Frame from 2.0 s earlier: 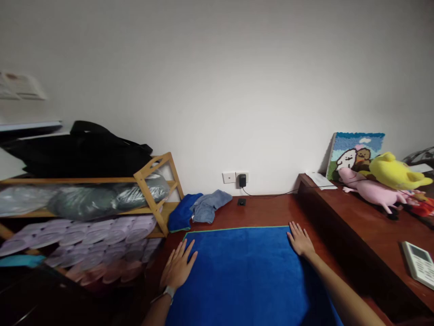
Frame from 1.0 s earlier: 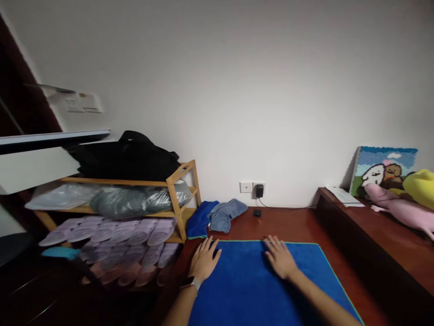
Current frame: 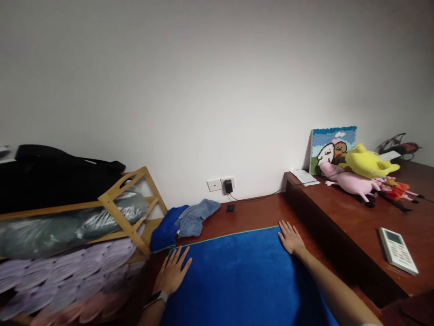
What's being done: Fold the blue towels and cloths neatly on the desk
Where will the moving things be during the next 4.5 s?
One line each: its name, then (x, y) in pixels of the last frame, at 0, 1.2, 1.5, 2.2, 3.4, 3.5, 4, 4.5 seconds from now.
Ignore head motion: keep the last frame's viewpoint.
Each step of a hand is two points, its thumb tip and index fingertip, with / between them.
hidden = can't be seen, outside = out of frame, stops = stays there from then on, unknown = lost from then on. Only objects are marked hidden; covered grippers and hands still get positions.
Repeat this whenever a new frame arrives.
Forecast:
left hand: (189, 260)/(187, 247) (191, 260)/(189, 247) (191, 259)/(189, 246) (190, 259)/(187, 246) outside/(167, 318) outside/(167, 318) outside/(170, 321) outside/(179, 307)
right hand: (277, 232)/(279, 222) (206, 255)/(203, 253) (235, 247)/(237, 233) (272, 231)/(274, 221) (300, 287)/(299, 265) (302, 287)/(301, 265) (302, 276)/(299, 260) (304, 251)/(301, 241)

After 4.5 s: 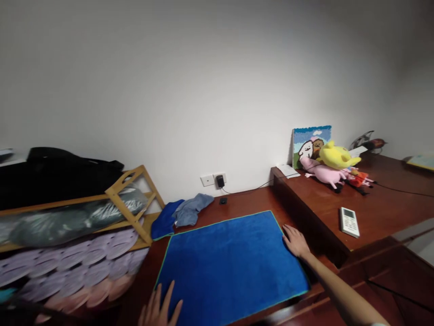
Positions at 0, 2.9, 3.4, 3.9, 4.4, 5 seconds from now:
blue towel with green trim: (227, 259) (191, 294) outside (209, 325) (224, 275) (218, 274)
right hand: (283, 233)/(282, 226) (167, 250)/(166, 249) (201, 219)/(206, 216) (279, 208)/(277, 206) (246, 225)/(244, 221) (247, 250)/(244, 237)

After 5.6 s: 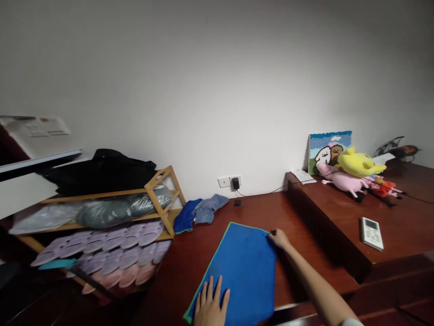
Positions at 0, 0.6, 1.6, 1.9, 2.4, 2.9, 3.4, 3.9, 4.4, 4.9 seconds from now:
blue towel with green trim: (243, 272) (246, 271) (240, 263) stops
left hand: (225, 294)/(219, 278) (225, 246)/(229, 243) (233, 246)/(232, 235) (237, 240)/(236, 233) (231, 238)/(228, 229) (227, 230)/(224, 223) (247, 233)/(246, 223) (223, 245)/(216, 236) (226, 245)/(220, 235) (242, 254)/(236, 244)
right hand: (270, 235)/(270, 233) (263, 227)/(260, 225) (251, 235)/(254, 225) (253, 234)/(257, 224) (252, 233)/(255, 223) (252, 226)/(255, 217) (254, 231)/(256, 223) (254, 231)/(257, 222) (256, 249)/(260, 238) (256, 250)/(259, 237)

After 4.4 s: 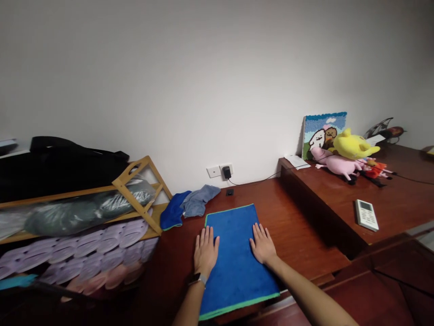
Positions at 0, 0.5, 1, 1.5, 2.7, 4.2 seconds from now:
left hand: (219, 238)/(213, 227) (237, 245)/(229, 234) (219, 264)/(209, 252) (253, 267)/(248, 248) (230, 278)/(227, 262) (251, 242)/(246, 229)
right hand: (251, 238)/(254, 226) (251, 239)/(254, 226) (253, 251)/(257, 237) (256, 263)/(258, 245) unknown

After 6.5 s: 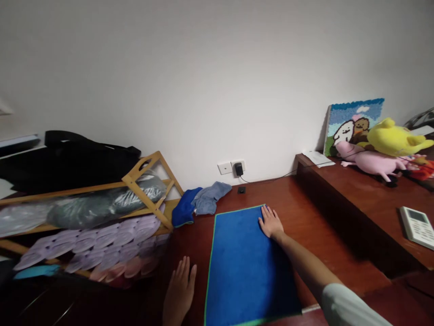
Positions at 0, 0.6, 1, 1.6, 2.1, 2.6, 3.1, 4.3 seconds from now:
left hand: (193, 269)/(195, 258) (192, 267)/(189, 256) (259, 233)/(254, 221) (229, 261)/(217, 247) (239, 253)/(231, 238) (235, 269)/(227, 252) (229, 272)/(220, 255) (223, 295)/(213, 275)
right hand: (260, 217)/(263, 207) (264, 232)/(266, 219) (264, 231)/(266, 220) (265, 235)/(267, 222) (267, 252)/(271, 235) (267, 252)/(271, 235) (274, 277)/(277, 255) (263, 239)/(266, 225)

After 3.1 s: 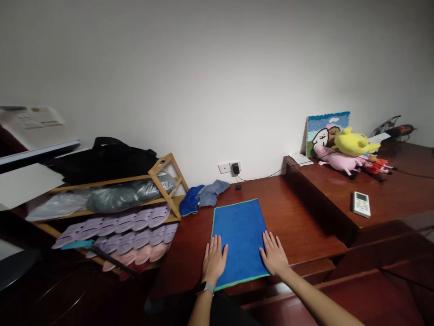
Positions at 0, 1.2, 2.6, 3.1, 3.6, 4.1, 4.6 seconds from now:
blue towel with green trim: (240, 239) (240, 239) (240, 239) (240, 239) (240, 239) (243, 243) (264, 231)
left hand: (226, 247)/(219, 236) (221, 263)/(214, 250) (225, 226)/(218, 220) (247, 209)/(245, 204) (204, 228)/(201, 222) (185, 252)/(183, 243) (184, 253)/(182, 243)
right hand: (260, 248)/(264, 234) (254, 222)/(257, 213) (250, 208)/(253, 201) (250, 209)/(253, 201) (249, 208)/(253, 201) (238, 218)/(238, 209) (251, 228)/(252, 217)

